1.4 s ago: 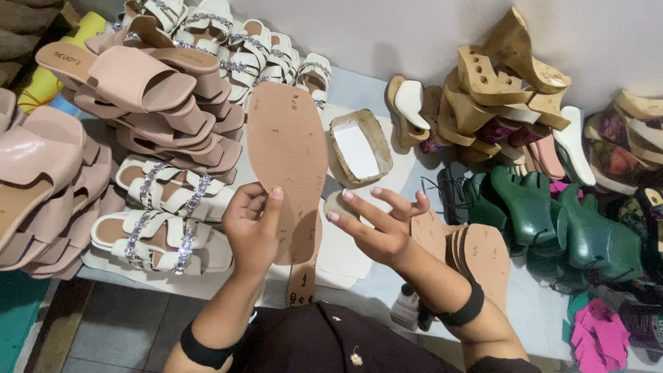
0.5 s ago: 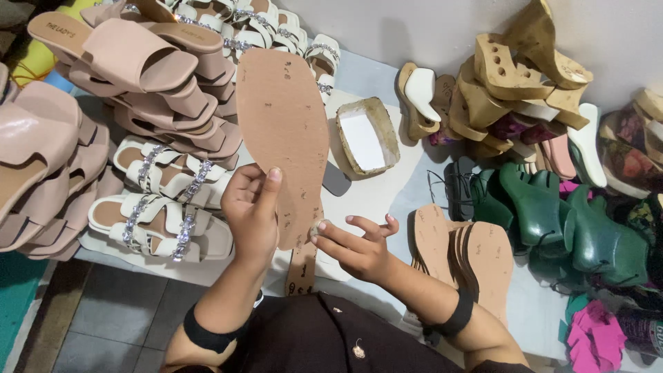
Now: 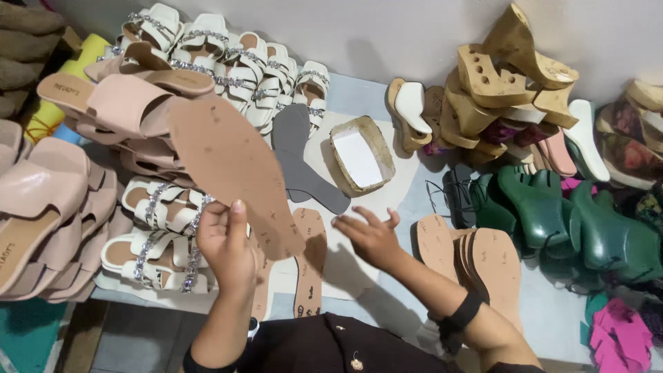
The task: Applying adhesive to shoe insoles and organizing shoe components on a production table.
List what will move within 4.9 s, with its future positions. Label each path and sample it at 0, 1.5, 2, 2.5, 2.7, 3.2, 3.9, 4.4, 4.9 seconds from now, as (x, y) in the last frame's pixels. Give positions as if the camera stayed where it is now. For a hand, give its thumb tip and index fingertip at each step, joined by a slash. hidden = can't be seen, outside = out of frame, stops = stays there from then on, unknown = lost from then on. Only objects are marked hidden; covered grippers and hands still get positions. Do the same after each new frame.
tan insole: (238, 174) (281, 187) (318, 188) (307, 188) (299, 175) (265, 163) (261, 168) (248, 169) (280, 222)
small round glue sponge: (339, 222) (387, 162) (331, 240) (313, 246) (309, 252) (314, 247) (310, 264) (339, 214) (378, 172)
left hand: (237, 206)/(236, 205) (273, 203)/(270, 204) (311, 214)/(308, 211) (298, 214)/(294, 214) (293, 208)/(289, 208) (269, 195)/(263, 195) (261, 192)/(253, 194) (246, 195)/(237, 191) (266, 242)/(265, 235)
right hand: (353, 228)/(336, 221) (385, 165)/(381, 156) (329, 255)/(326, 253) (315, 260)/(309, 257) (321, 261)/(306, 261) (320, 259)/(313, 254) (308, 275)/(303, 274) (350, 220)/(336, 218) (381, 175)/(375, 173)

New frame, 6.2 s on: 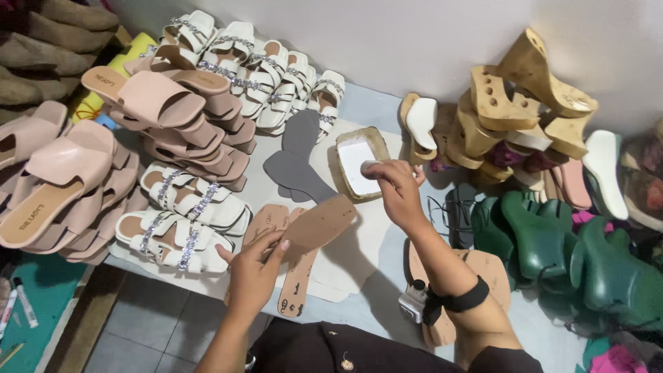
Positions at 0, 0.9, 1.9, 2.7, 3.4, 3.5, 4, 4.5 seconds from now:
tan insole: (306, 231) (314, 248) (317, 244) (317, 235) (305, 231) (306, 232) (300, 231) (284, 218)
small round glue sponge: (369, 169) hidden (360, 213) (326, 210) (330, 249) (334, 251) (343, 255) (346, 255)
left hand: (284, 243)/(282, 236) (306, 250)/(286, 229) (315, 246)/(313, 236) (310, 234)/(313, 220) (300, 226)/(302, 214) (300, 226)/(303, 216) (295, 220)/(304, 215) (270, 206)/(281, 200)
right hand: (379, 178)/(369, 175) (349, 256)/(348, 242) (380, 216)/(367, 213) (345, 224)/(324, 215) (350, 263)/(332, 255) (349, 263)/(333, 255) (362, 266)/(344, 259) (360, 264)/(346, 259)

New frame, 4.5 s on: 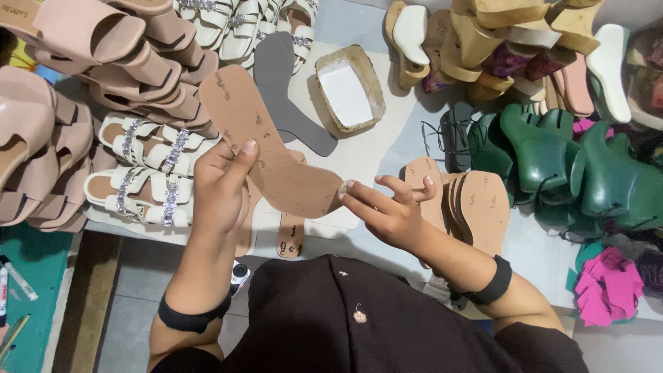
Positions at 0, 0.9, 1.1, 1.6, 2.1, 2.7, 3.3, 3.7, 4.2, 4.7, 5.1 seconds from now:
tan insole: (269, 157) (243, 156) (234, 150) (231, 139) (186, 154) (184, 201) (210, 221) (257, 210) (260, 209) (260, 196) (263, 195)
small round glue sponge: (345, 190) (357, 184) (377, 161) (345, 156) (348, 193) hidden hidden (345, 208) stops
left hand: (251, 146)/(263, 138) (198, 145)/(211, 143) (193, 146)/(205, 140) (190, 137)/(201, 123) (143, 161)/(160, 149) (170, 209)/(184, 200) (177, 239)/(160, 229) (241, 247)/(217, 240) (301, 252)/(269, 236) (304, 248)/(273, 234) (299, 242)/(271, 232)
right hand: (361, 197)/(345, 194) (374, 189)/(353, 186) (386, 165)/(376, 166) (352, 163)/(341, 158) (354, 202)/(342, 190) (314, 212)/(322, 157) (279, 204)/(244, 173) (294, 189)/(271, 201) (297, 188)/(274, 200) (311, 175)/(285, 151) (314, 182)/(298, 150)

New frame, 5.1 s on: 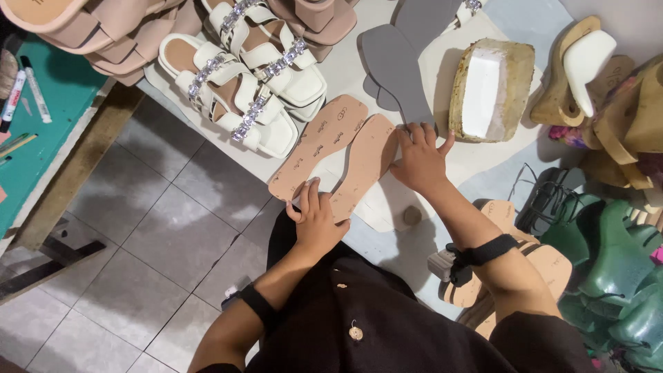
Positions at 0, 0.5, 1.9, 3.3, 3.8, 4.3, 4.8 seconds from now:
tan insole: (360, 171) (362, 168) (382, 165) stops
tan insole with gray backing: (496, 218) (496, 218) (496, 218) (422, 196) (371, 158) (303, 158) (336, 155)
left hand: (348, 221)/(327, 197) (351, 223)/(330, 195) (432, 282)/(464, 264) (432, 205)/(421, 191) (376, 200)/(370, 185) (302, 171)/(301, 154) (334, 173)/(347, 146)
right hand: (395, 171)/(400, 130) (393, 169)/(402, 133) (441, 280)/(472, 283) (445, 268)/(462, 254) (407, 235)/(402, 218) (414, 218)/(420, 191) (409, 231)/(419, 207)

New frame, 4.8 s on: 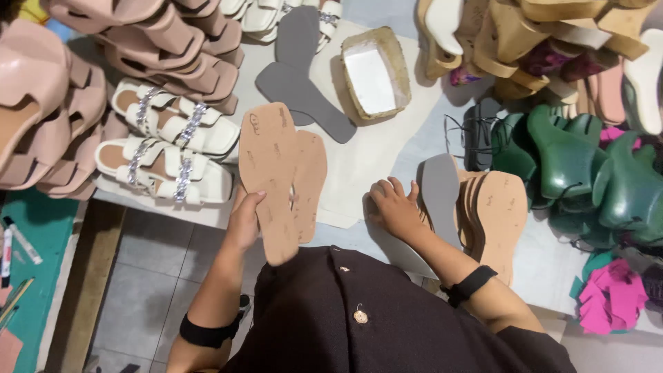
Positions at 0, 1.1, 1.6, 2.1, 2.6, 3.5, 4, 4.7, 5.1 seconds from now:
small round glue sponge: (374, 203) (376, 90) (373, 98) (379, 88) (401, 128) (372, 175) (386, 176) (426, 161) (381, 189)
tan insole with gray backing: (271, 181) (283, 175) (287, 173) (297, 168) (326, 172) (332, 200) (332, 204) (323, 190) (333, 205)
left hand: (260, 194)/(268, 169) (265, 161)/(272, 165) (271, 159)/(280, 162) (276, 148)/(281, 146) (325, 168)/(321, 172) (311, 222)/(313, 212) (308, 225)/(313, 210) (300, 208)/(308, 194) (315, 220)/(321, 207)
right hand: (374, 219)/(371, 195) (378, 94)/(378, 85) (372, 102)/(372, 94) (381, 96)/(382, 89) (413, 137)/(397, 136) (392, 174)/(368, 180) (401, 173)/(380, 178) (441, 159)/(431, 156) (383, 192)/(366, 192)

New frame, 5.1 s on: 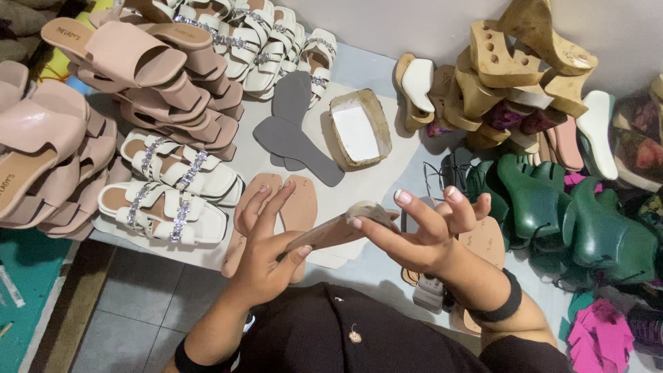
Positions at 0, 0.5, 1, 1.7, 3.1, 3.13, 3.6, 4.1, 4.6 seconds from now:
small round glue sponge: (370, 217) (385, 185) (371, 153) (344, 162) (313, 190) (313, 191) (309, 218) (358, 182) (376, 140)
tan insole with gray backing: (326, 234) (311, 244) (312, 197) (297, 180) (284, 160) (283, 159) (262, 146) (212, 147) (249, 175)
left hand: (310, 249)/(315, 237) (291, 253)/(298, 243) (294, 217)/(292, 204) (286, 201)/(288, 177) (266, 175)/(279, 185) (264, 174)/(279, 184) (243, 163)/(261, 168) (200, 168)/(199, 152) (243, 182)/(245, 177)
right hand: (372, 219)/(357, 219) (392, 189)/(378, 196) (387, 156)/(376, 149) (360, 166)/(345, 162) (328, 192)/(308, 196) (328, 194)/(308, 198) (321, 215)/(307, 219) (365, 189)/(356, 185) (376, 149)/(374, 143)

